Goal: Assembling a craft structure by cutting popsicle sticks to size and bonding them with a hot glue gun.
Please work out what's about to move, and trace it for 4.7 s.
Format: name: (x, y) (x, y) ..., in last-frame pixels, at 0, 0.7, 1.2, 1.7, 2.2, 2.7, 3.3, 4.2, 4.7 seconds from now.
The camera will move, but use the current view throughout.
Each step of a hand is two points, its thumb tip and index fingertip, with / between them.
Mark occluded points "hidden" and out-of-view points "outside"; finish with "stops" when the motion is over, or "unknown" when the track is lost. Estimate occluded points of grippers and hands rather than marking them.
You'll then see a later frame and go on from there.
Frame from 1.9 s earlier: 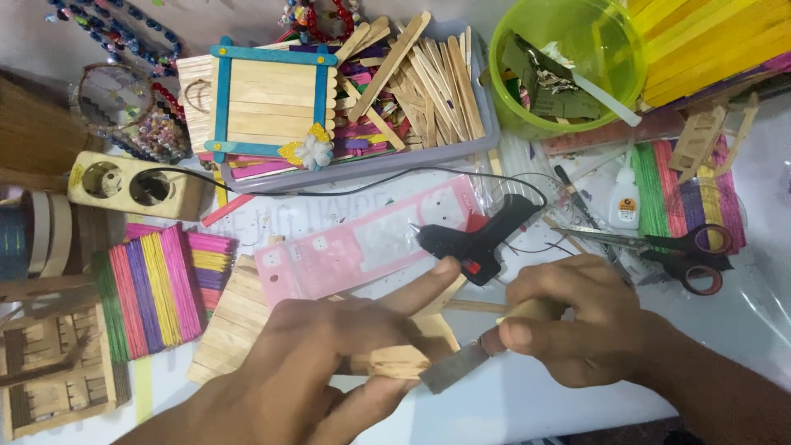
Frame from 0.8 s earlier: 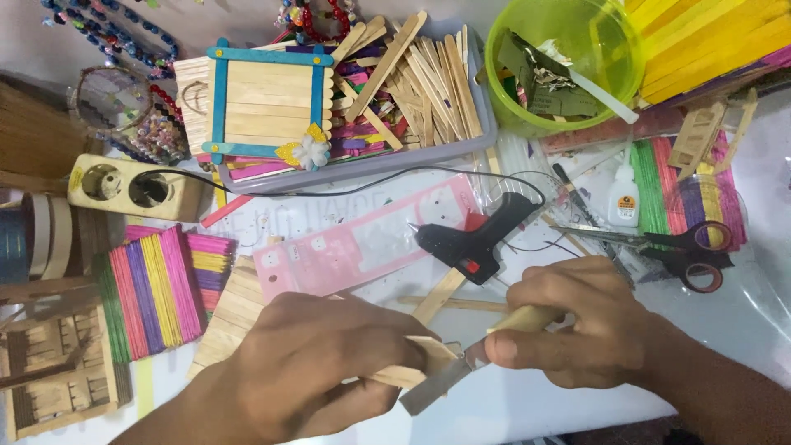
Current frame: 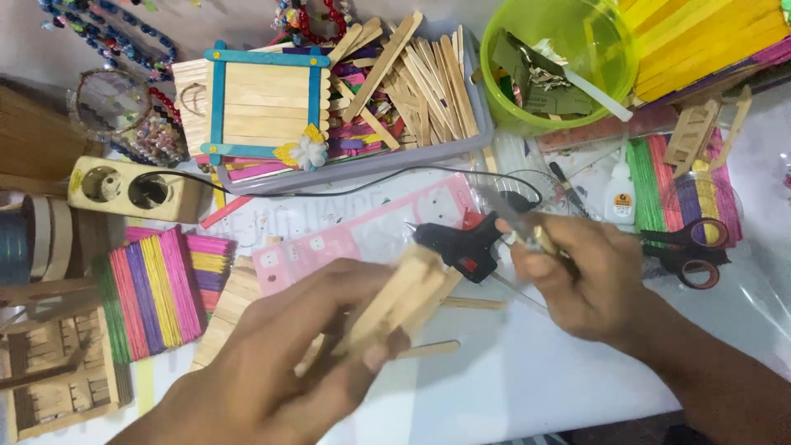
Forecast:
long popsicle-stick channel: (386, 311) (413, 331) (424, 327) (424, 328) (423, 320) (422, 299) (398, 317) (314, 244) (433, 338)
yellow utility knife: (531, 235) (537, 246) (527, 235) (569, 263) (547, 249) (589, 239) (569, 260) (476, 307) (560, 296)
left hand: (382, 350)/(412, 282) (427, 343)/(462, 284) (446, 345)/(450, 287) (446, 347)/(440, 306) (436, 339)/(441, 286) (416, 289)/(406, 326) (409, 291)/(407, 320) (322, 246)/(356, 213) (430, 352)/(446, 307)
right hand: (531, 257)/(509, 231) (499, 297)/(491, 255) (487, 287)/(487, 257) (495, 288)/(500, 270) (481, 286)/(489, 257) (516, 231)/(537, 199) (503, 242)/(516, 222) (456, 329)/(442, 286) (501, 315)/(485, 291)

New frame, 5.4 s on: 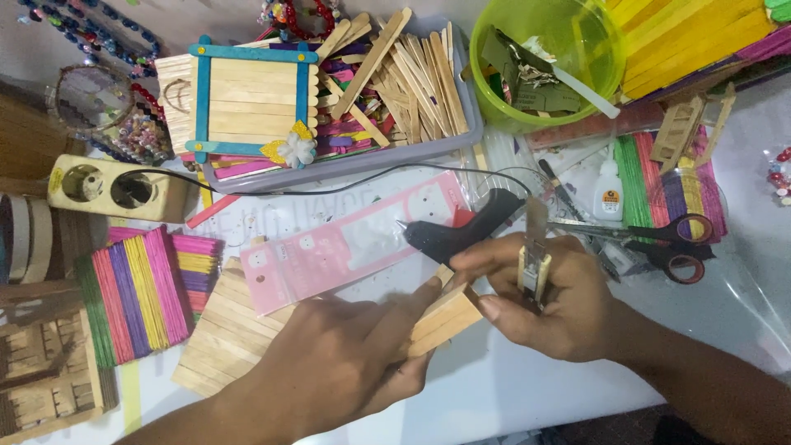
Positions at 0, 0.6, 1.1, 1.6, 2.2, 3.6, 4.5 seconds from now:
long popsicle-stick channel: (426, 329) (429, 343) (410, 306) (385, 308) (380, 329) (392, 352) (398, 356)
yellow utility knife: (533, 266) (538, 282) (499, 284) (483, 293) (478, 303) (474, 321) (470, 322)
left hand: (423, 347)/(432, 285) (440, 376)/(448, 329) (411, 323)/(399, 313) (399, 337)/(385, 302) (400, 350)/(396, 316) (410, 372)/(406, 344) (415, 379)/(401, 355)
right hand: (484, 301)/(454, 264) (483, 298)/(463, 291) (512, 301)/(483, 250) (498, 297)/(482, 272) (493, 305)/(478, 280) (483, 318)/(471, 300) (478, 318)/(468, 300)

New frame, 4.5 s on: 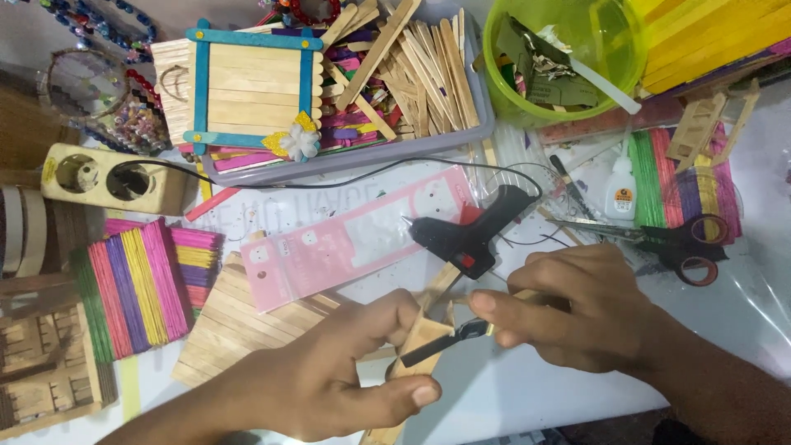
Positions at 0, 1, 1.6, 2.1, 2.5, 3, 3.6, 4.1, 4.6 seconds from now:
long popsicle-stick channel: (408, 365) (401, 340) (401, 340) (394, 334) (400, 342) (432, 342) (376, 313) (373, 297) (390, 307)
yellow utility knife: (480, 326) (497, 266) (519, 240) (524, 227) (522, 259) (554, 238) (518, 254) (495, 248) (487, 279)
left hand: (426, 389)/(410, 363) (424, 347)/(418, 316) (409, 319)/(409, 310) (425, 332)/(411, 303) (435, 341)/(416, 313) (450, 359)/(440, 333) (401, 331)/(404, 246) (398, 306)/(394, 227) (406, 323)/(402, 260)
right hand: (487, 321)/(479, 304) (521, 283)/(503, 247) (515, 251)/(502, 212) (531, 244)/(506, 210) (504, 295)/(488, 251) (510, 264)/(495, 263) (532, 260)/(506, 220) (506, 267)/(497, 232) (514, 270)/(479, 285)

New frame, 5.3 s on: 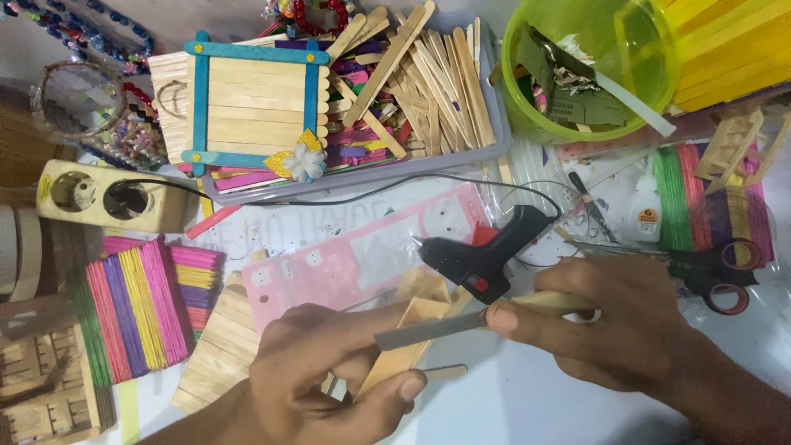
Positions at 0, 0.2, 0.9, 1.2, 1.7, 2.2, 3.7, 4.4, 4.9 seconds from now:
long popsicle-stick channel: (398, 356) (399, 358) (408, 364) (411, 368) (413, 357) (412, 358) (486, 279) (480, 241) (442, 219)
yellow utility knife: (501, 313) (501, 316) (501, 320) (500, 321) (522, 294) (535, 271) (692, 197) (724, 180) (710, 185)
left hand: (411, 373)/(421, 305) (415, 375)/(425, 306) (423, 381)/(428, 315) (430, 384)/(436, 314) (428, 383)/(437, 309) (432, 388)/(446, 309) (412, 352)/(424, 283) (327, 332)/(270, 269) (260, 266)/(229, 229)
right hand: (521, 307)/(499, 320) (531, 308)/(502, 321) (539, 309)/(503, 322) (523, 317)/(505, 325) (546, 293)/(532, 296) (546, 291)/(528, 241) (637, 210)/(629, 240) (684, 177)/(678, 198) (649, 197)/(643, 189)

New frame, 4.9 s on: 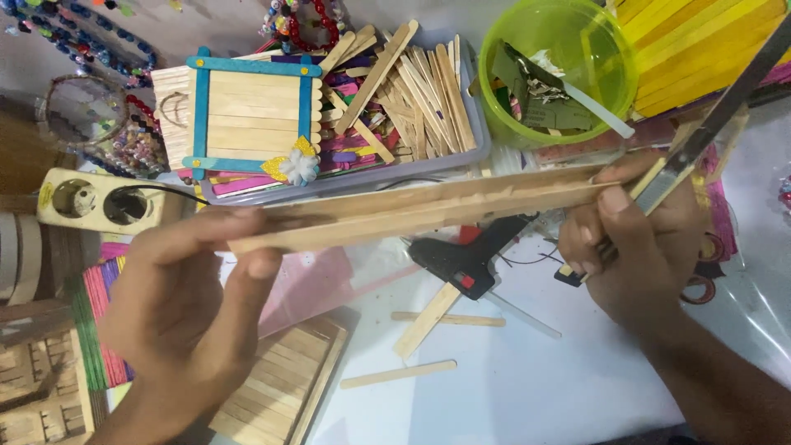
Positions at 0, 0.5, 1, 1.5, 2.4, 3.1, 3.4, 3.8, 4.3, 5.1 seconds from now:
long popsicle-stick channel: (426, 213) (441, 236) (455, 269) (440, 272) (436, 267) (435, 267) (358, 205) (295, 236) (238, 238) (257, 295)
yellow utility knife: (661, 179) (659, 214) (627, 199) (588, 217) (579, 220) (578, 224) (602, 200) (544, 229) (415, 363) (445, 356)
left hand: (259, 257)/(231, 223) (358, 265)/(348, 239) (385, 316)/(392, 272) (395, 307)/(407, 279) (395, 305)/(393, 267) (395, 305)/(388, 272) (335, 254)/(340, 241) (263, 278)/(250, 253) (238, 278)/(220, 254) (277, 330)/(234, 320)
right hand: (611, 192)/(605, 185) (591, 220)/(590, 227) (576, 222)/(567, 224) (547, 245)/(532, 238) (539, 241)/(533, 240) (538, 241)/(525, 248) (589, 215)/(567, 197) (536, 244)/(501, 227) (445, 393)/(415, 345) (491, 257)/(452, 239)

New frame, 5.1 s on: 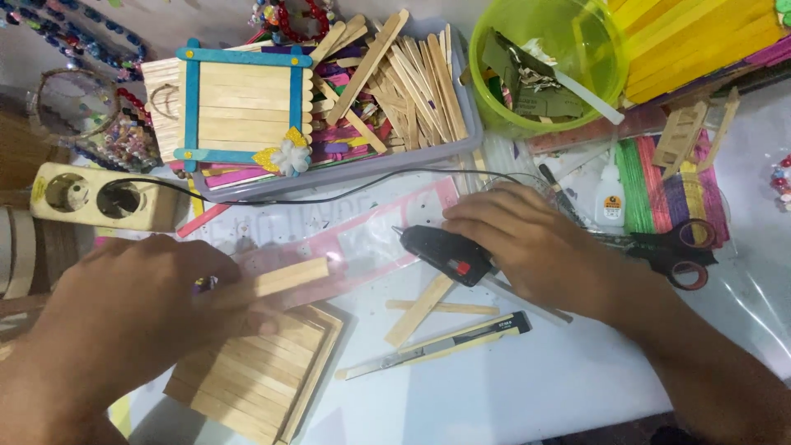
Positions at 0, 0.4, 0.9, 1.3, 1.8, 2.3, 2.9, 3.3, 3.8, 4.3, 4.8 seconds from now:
long popsicle-stick channel: (253, 287) (263, 284) (240, 242) (251, 238) stops
black hot glue gun: (457, 251) (457, 251) (452, 250) (491, 221) (479, 198) (492, 190) (477, 188) (466, 211) (478, 232) (472, 228) (511, 241)
pink plastic packet: (346, 247) (346, 247) (346, 247) (355, 240) (373, 247) (380, 253) (357, 250) stops
left hand: (272, 319)/(230, 310) (270, 302)/(247, 245) (379, 320)/(381, 271) (377, 313)/(379, 268) (381, 306)/(377, 268) (495, 314)/(461, 200) (475, 229)/(477, 206) (452, 261)/(460, 238) (465, 287)/(472, 256) (462, 283)/(468, 250) (509, 302)/(500, 257)
right hand: (485, 246)/(446, 227) (494, 242)/(452, 227) (491, 239)/(456, 227) (535, 216)/(505, 196) (513, 225)/(492, 204) (497, 241)/(511, 186) (505, 257)/(524, 224) (563, 259)/(591, 240) (569, 280)/(603, 274) (555, 272)/(584, 259) (540, 278)/(516, 220)

